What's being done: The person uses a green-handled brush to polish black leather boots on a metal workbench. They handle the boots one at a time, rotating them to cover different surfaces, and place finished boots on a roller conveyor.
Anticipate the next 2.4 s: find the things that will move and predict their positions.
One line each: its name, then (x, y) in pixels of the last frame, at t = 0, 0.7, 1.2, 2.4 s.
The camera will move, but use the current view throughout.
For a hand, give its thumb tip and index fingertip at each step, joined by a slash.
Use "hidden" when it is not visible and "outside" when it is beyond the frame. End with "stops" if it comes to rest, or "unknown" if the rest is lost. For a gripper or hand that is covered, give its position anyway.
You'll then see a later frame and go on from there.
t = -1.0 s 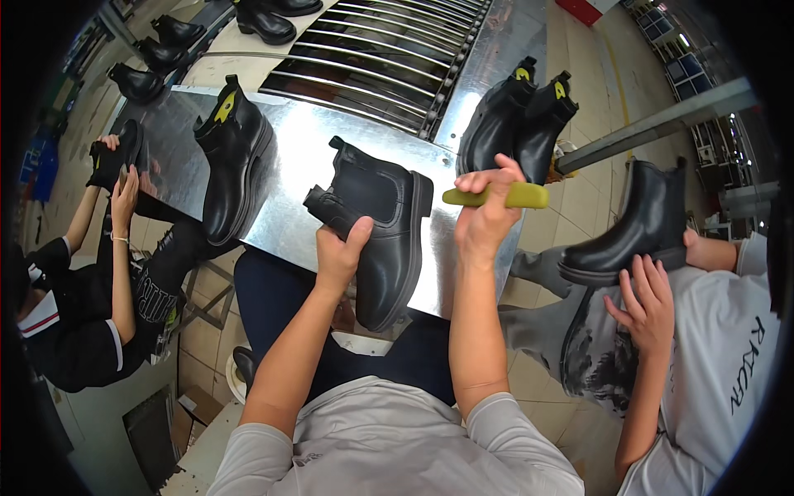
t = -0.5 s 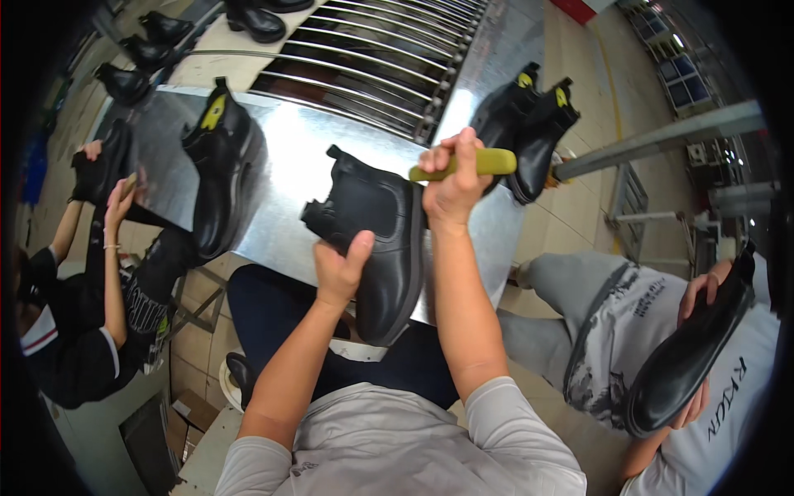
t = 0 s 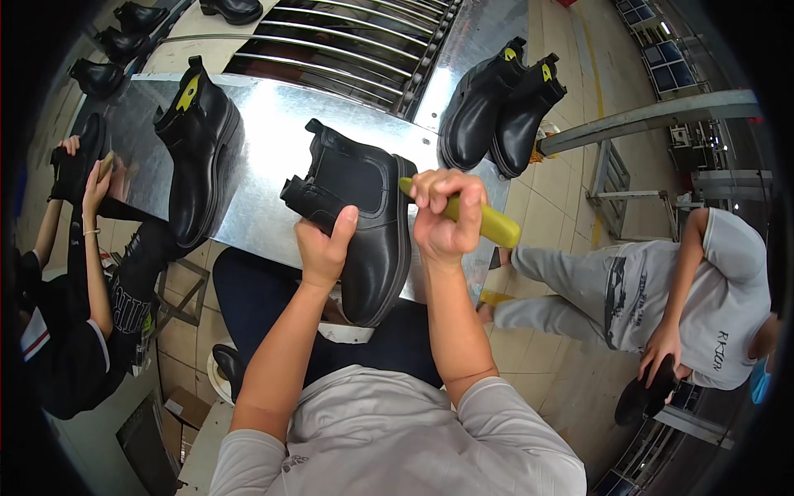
green-handled brush: (462, 210) (448, 244) (461, 185) (445, 156)
right hand: (478, 193)/(440, 193) (442, 240)/(421, 237) (474, 156)/(448, 168) (426, 131)/(433, 140)

